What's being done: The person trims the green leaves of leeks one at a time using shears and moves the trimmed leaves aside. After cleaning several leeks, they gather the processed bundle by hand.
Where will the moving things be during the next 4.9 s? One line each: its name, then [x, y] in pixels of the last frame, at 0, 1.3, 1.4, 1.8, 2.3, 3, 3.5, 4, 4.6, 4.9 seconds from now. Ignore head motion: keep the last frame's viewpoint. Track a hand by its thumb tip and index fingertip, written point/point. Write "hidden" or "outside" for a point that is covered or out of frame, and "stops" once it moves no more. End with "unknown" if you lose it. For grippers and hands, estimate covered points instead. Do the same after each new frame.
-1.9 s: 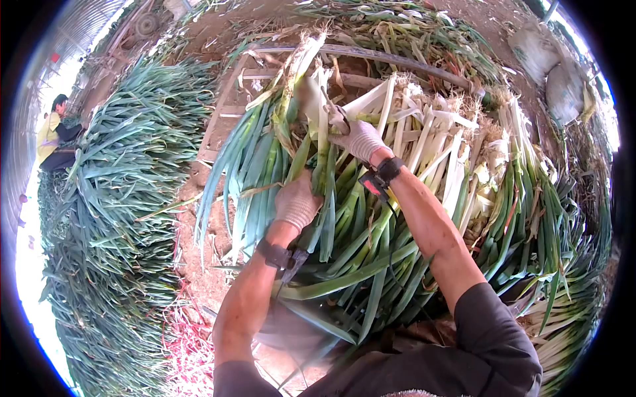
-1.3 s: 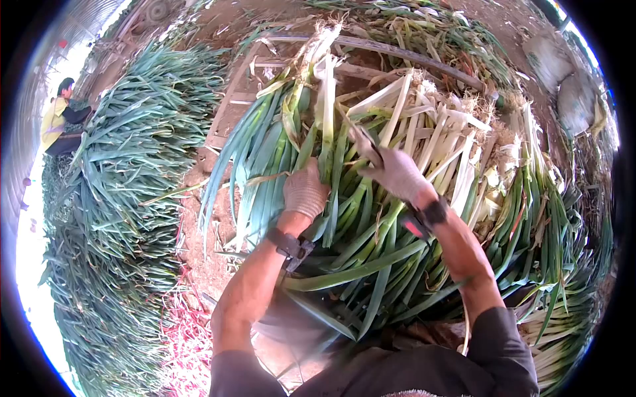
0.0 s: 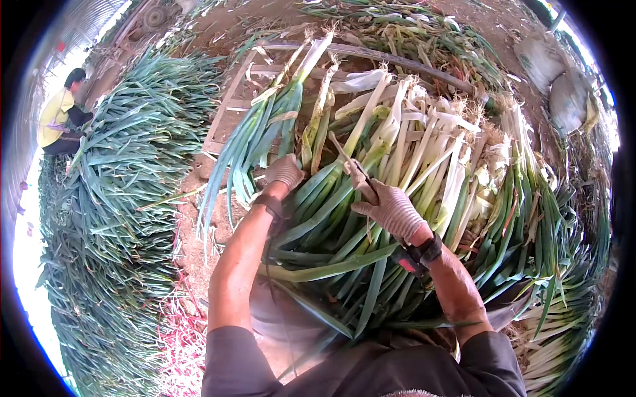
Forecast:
metal shears: [358, 176] [348, 178] [348, 171] [344, 142] [344, 112] [363, 124] [355, 148] [355, 151] [356, 188] [344, 194]
leek with yellowed outer leaves: [308, 144] [314, 147] [314, 146] [314, 148] [318, 143] [329, 146] [330, 138] [330, 138] hidden hidden
thick leek with broad leaves: [289, 101] [289, 101] [289, 101] [289, 101] [289, 101] [289, 101] [289, 101] [295, 81] [319, 138] [316, 147]
left hand: [301, 169]/[293, 162] [314, 151]/[298, 161] [314, 152]/[299, 160] [312, 152]/[301, 157] [311, 153]/[300, 164] [324, 158]/[316, 166] [302, 127]/[278, 108] [290, 107]/[282, 101] [302, 154]/[289, 155] [302, 157]/[293, 161]
right hand: [354, 206]/[372, 196] [338, 202]/[357, 198] [339, 195]/[358, 192] [337, 165]/[352, 162] [332, 125]/[351, 128] [356, 143]/[372, 142] [353, 177]/[362, 161] [354, 181]/[365, 162] [349, 225]/[366, 210] [342, 227]/[357, 214]

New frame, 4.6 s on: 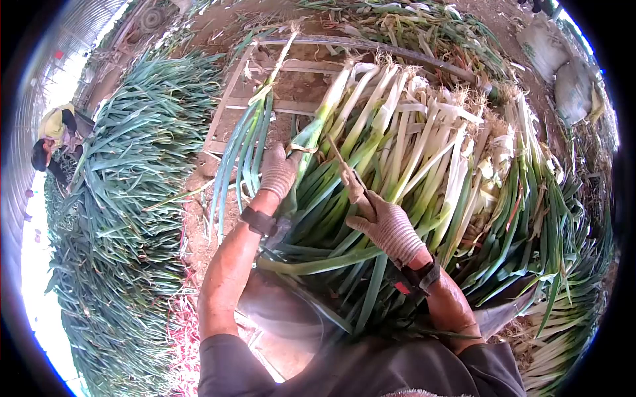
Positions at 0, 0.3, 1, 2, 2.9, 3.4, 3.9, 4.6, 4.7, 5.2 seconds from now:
metal shears: [353, 185] [342, 191] [342, 148] [340, 92] [356, 148] [354, 152] [400, 222] [391, 219] [389, 223] [388, 211]
slender leek with long leaves: [260, 100] [260, 100] [260, 100] [260, 100] [259, 104] [298, 118] [355, 167] [360, 173] stops
left hand: [300, 151]/[287, 152] [300, 154]/[292, 158] [289, 155]/[286, 163] [287, 157]/[286, 160] [259, 125]/[248, 119] [290, 156]/[280, 134] [368, 204]/[354, 185] [364, 200]/[351, 182] [364, 202]/[351, 184] [363, 201]/[352, 187]
right hand: [347, 223]/[364, 206] [340, 224]/[355, 211] [331, 171]/[349, 167] [328, 106]/[346, 106] [351, 182]/[364, 168] [350, 191]/[362, 164] [393, 265]/[406, 234] [382, 254]/[398, 237] [382, 264]/[397, 246] [378, 245]/[395, 233]

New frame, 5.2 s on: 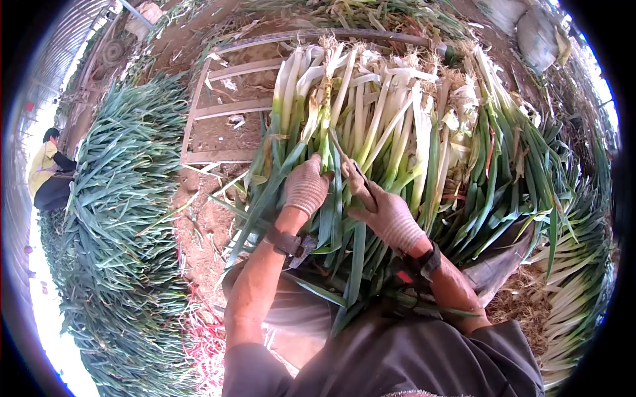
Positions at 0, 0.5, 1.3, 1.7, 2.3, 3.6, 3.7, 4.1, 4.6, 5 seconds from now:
metal shears: [355, 178] [345, 145] [338, 83] [357, 145] [454, 170] [428, 224] [420, 229] [384, 215] [368, 191] [432, 181]
slender leek with long leaves: [324, 148] [324, 147] [322, 142] [333, 136] [352, 155] [336, 173] [333, 176] [266, 163] [255, 160] [259, 160]
long loose leek leaf: hidden hidden hidden hidden hidden hidden hidden hidden [251, 108] [227, 99]
left hand: [330, 174]/[318, 164] [328, 175]/[317, 163] [329, 176]/[318, 157] [331, 173]/[330, 154] [337, 180]/[335, 155] [340, 190]/[322, 169] [336, 189]/[319, 169] [268, 173]/[258, 154] [259, 172]/[248, 154] [261, 168]/[250, 151]
right hand: [350, 211]/[368, 197] [339, 173]/[359, 166] [331, 104]/[346, 100] [361, 174]/[362, 158] [430, 196]/[435, 181] [413, 260]/[417, 229] [412, 260]/[417, 231] [383, 242]/[389, 220] [364, 218]/[374, 200] [430, 209]/[438, 193]

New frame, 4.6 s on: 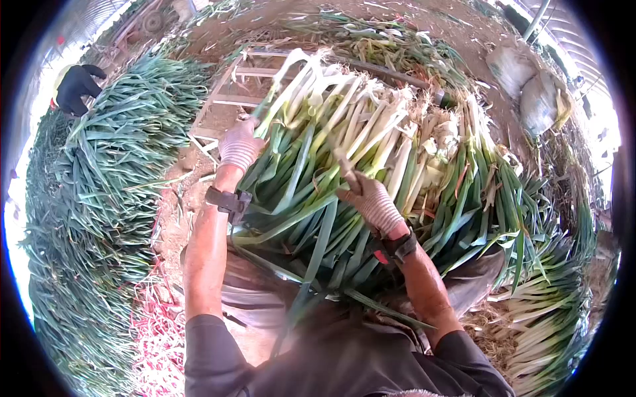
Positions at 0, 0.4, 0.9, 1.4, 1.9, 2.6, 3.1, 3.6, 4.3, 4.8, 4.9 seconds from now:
metal shears: [344, 165] [400, 177] [406, 177] [413, 176] [420, 176] [420, 176] hidden hidden hidden hidden hidden
bundle of peeled leeks: hidden hidden [311, 141] [331, 125] [339, 137] [326, 137] [344, 84] [336, 140] [390, 137] [364, 143] [374, 138]
long loose leek leaf: [267, 99] [251, 86] stops
left hand: [261, 141]/[256, 126] [263, 139]/[259, 125] [311, 156]/[303, 135] [283, 135]/[276, 122] [239, 106]/[238, 108] [246, 127]/[243, 116] [217, 64]/[216, 64] [330, 119]/[322, 121] [246, 76]/[238, 73] [308, 137]/[301, 133] [299, 124]/[289, 119]
right hand: [337, 194]/[349, 186] [396, 206]/[406, 197] [352, 153]/[349, 166] [348, 84]/[348, 96] [333, 126]/[336, 138] [317, 133]/[330, 136] [348, 58]/[346, 71] [340, 134]/[339, 136] [381, 121]/[374, 118] [359, 131]/[357, 131] [365, 119]/[365, 118]

